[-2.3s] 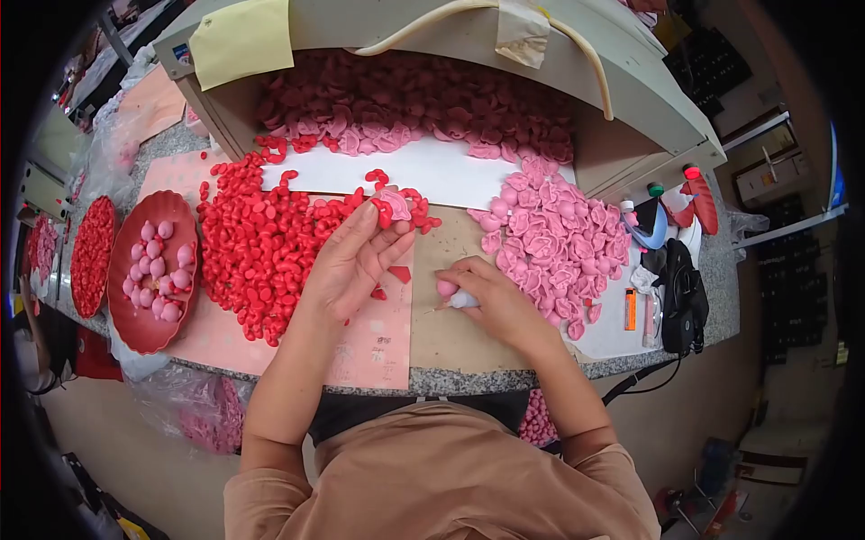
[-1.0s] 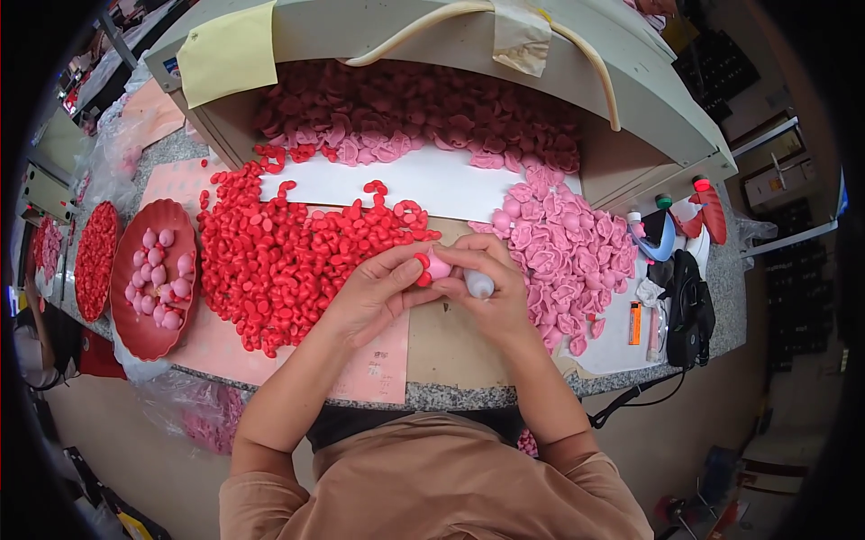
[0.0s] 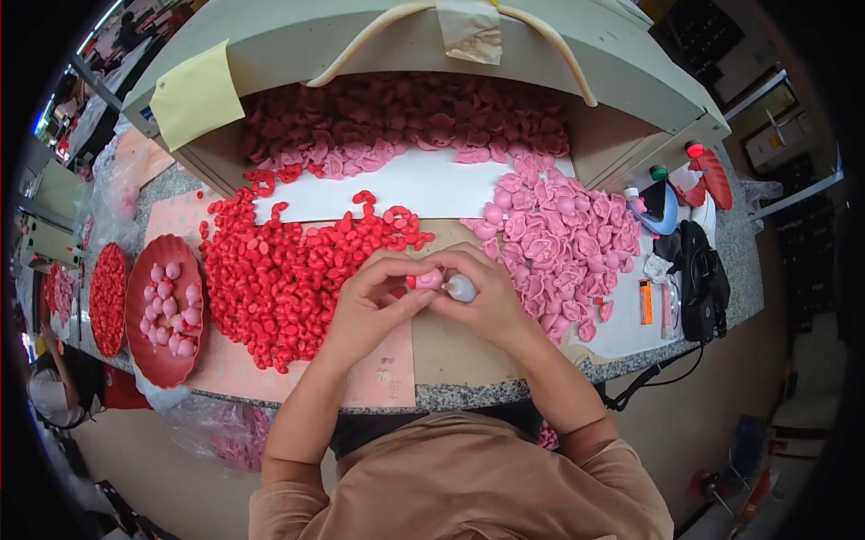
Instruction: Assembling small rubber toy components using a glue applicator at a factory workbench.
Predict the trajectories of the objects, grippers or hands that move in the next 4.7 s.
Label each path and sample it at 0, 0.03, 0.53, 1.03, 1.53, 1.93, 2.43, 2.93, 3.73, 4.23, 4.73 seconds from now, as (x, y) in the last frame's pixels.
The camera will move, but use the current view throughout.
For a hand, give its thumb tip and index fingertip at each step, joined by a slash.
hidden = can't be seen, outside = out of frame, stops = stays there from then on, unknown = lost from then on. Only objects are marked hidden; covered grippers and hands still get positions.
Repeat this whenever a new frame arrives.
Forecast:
small translucent glue bottle: (461, 288) (460, 287) (465, 281) (466, 274) (467, 272) (465, 278) (464, 278) (479, 283) (465, 282) (464, 280) (457, 279)
pink rubber toy piece with red parts: (424, 281) (425, 278) (409, 270) (408, 266) (409, 267) (408, 266) (419, 270) (452, 262) (420, 273) (416, 274) (418, 259)
left hand: (424, 295)/(429, 271) (424, 294)/(427, 270) (389, 276)/(396, 256) (387, 276)/(392, 250) (388, 278)/(392, 255) (385, 276)/(393, 251) (419, 283)/(411, 270) (433, 275)/(436, 261) (400, 282)/(402, 261) (421, 295)/(410, 253) (401, 272)/(402, 240)
right hand: (431, 294)/(432, 260) (430, 295)/(430, 260) (416, 290)/(418, 253) (429, 273)/(422, 251) (432, 273)/(427, 253) (427, 271)/(417, 251) (432, 279)/(427, 253) (467, 270)/(452, 243) (438, 282)/(437, 254) (426, 281)/(423, 257) (416, 282)/(427, 245)

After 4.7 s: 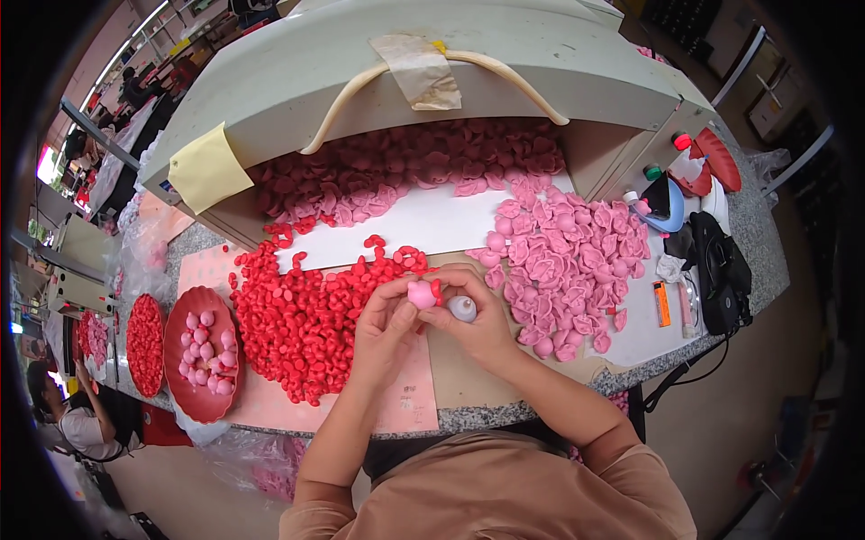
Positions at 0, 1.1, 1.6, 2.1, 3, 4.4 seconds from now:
pink rubber toy piece with red parts: (424, 293) (431, 292) (426, 292) (424, 295) (427, 303) (444, 284)
left hand: (410, 306)/(409, 277) (417, 301)/(418, 284) (425, 308)/(417, 271) (423, 310)/(414, 281) (410, 315)/(414, 291) (435, 299)/(435, 274)
right hand: (425, 314)/(431, 280) (429, 312)/(430, 284) (435, 306)/(432, 278) (434, 303)/(425, 279) (444, 312)/(439, 290) (450, 292)/(441, 268)

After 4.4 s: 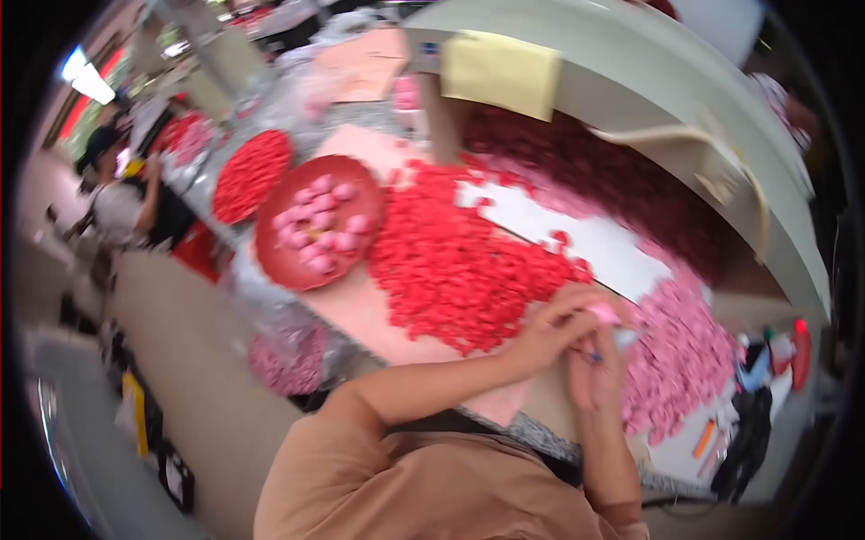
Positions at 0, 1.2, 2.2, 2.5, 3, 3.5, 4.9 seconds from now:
pink rubber toy piece with red parts: (603, 315) (586, 325) (606, 323) (609, 316) (617, 313) (610, 319) (604, 323)
left hand: (592, 321)/(603, 302) (574, 334)/(587, 309) (597, 326)/(606, 317) (601, 320)/(609, 309) (607, 320)/(616, 310) (603, 323)/(612, 315) (601, 325)/(610, 317)
right hand: (604, 324)/(604, 299) (590, 335)/(591, 315) (612, 332)/(608, 316) (622, 323)/(612, 300) (628, 326)/(619, 299) (626, 332)/(613, 302) (621, 334)/(608, 304)

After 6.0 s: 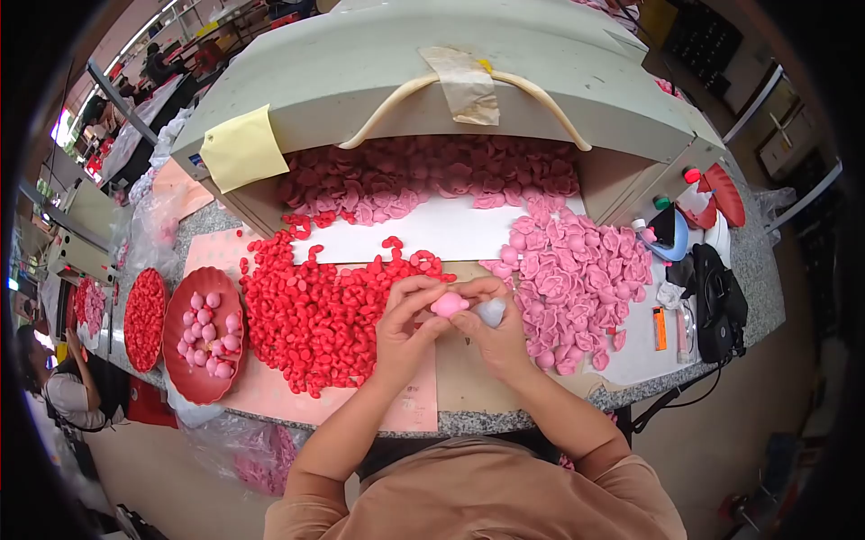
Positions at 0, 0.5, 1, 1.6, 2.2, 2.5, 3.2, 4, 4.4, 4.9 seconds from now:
small translucent glue bottle: (489, 312) (480, 309) (480, 299) (479, 301) (480, 297) (480, 296) (478, 295) (471, 299) stops
pink rubber toy piece with red parts: (449, 305) (438, 300) (443, 293) (442, 297) (443, 294) (443, 293) (433, 295) (444, 298) stops
left hand: (444, 322)/(440, 287) (440, 318)/(432, 288) (429, 301)/(433, 283) (431, 304)/(433, 289) (433, 303)/(436, 287) (435, 305)/(437, 283) (440, 309)/(433, 276) stops
right hand: (456, 314)/(462, 288) (449, 311)/(445, 289) (451, 299)/(442, 277) (450, 305)/(441, 280) (451, 300)/(441, 278) (452, 301)/(441, 277) (452, 298)/(442, 271) (442, 306)/(439, 283) (451, 297)/(446, 286) (445, 304)/(442, 284)

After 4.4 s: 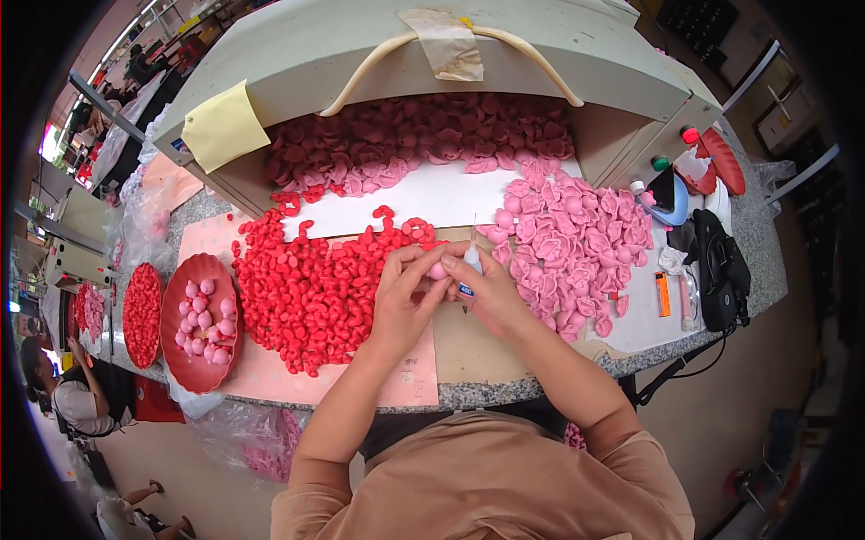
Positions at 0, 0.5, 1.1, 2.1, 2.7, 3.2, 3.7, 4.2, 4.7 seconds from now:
pink rubber toy piece with red parts: (438, 270) (439, 269) (438, 260) (437, 263) (440, 262) (452, 257) (445, 259) stops
left hand: (443, 281)/(443, 249) (442, 282)/(438, 250) (428, 268)/(429, 250) (429, 271)/(427, 258) (431, 269)/(429, 256) (446, 267)/(443, 257) (439, 272)/(438, 260) (436, 275)/(435, 259) (432, 276)/(432, 255)
right hand: (446, 264)/(441, 254) (441, 271)/(437, 252) (453, 257)/(438, 247) (447, 267)/(437, 251) (448, 269)/(437, 250) (466, 260)/(458, 244) (455, 265)/(450, 249) (451, 273)/(441, 250) (447, 272)/(439, 249)

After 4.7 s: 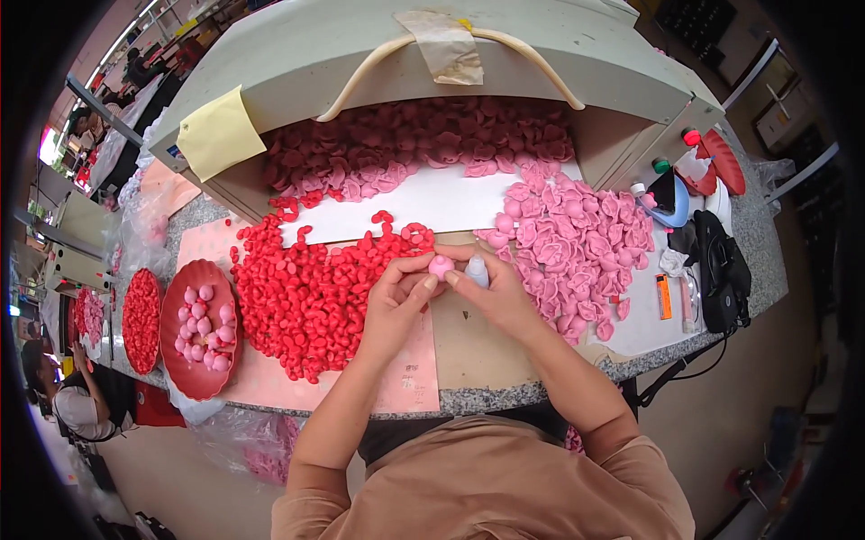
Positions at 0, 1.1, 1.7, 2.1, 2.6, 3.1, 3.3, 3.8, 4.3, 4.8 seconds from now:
small translucent glue bottle: (476, 273) (514, 271) (462, 268) (493, 254) (473, 255) (481, 260) (488, 265) (477, 260) (490, 259) (477, 270)
pink rubber toy piece with red parts: (441, 267) (194, 331) hidden hidden hidden hidden hidden hidden hidden hidden
pink rubber shell half: hidden hidden hidden hidden (392, 224) (398, 264) (404, 264) (417, 267) (418, 261) (427, 265)
left hand: (432, 281)/(432, 260) (210, 330)/(199, 322) outside (430, 178)/(426, 158) (395, 230)/(384, 224) (393, 251)/(407, 241) (435, 259)/(440, 260) (441, 253)/(441, 246) (412, 250)/(428, 237) (421, 255)/(420, 253)
right hand: (448, 277)/(439, 253) (494, 255)/(479, 235) (446, 268)/(456, 230) (469, 252)/(486, 220) (457, 257)/(458, 243) (449, 266)/(453, 254) (454, 268)/(454, 256) (459, 245)/(450, 247) (465, 255)/(461, 249) (446, 273)/(442, 265)

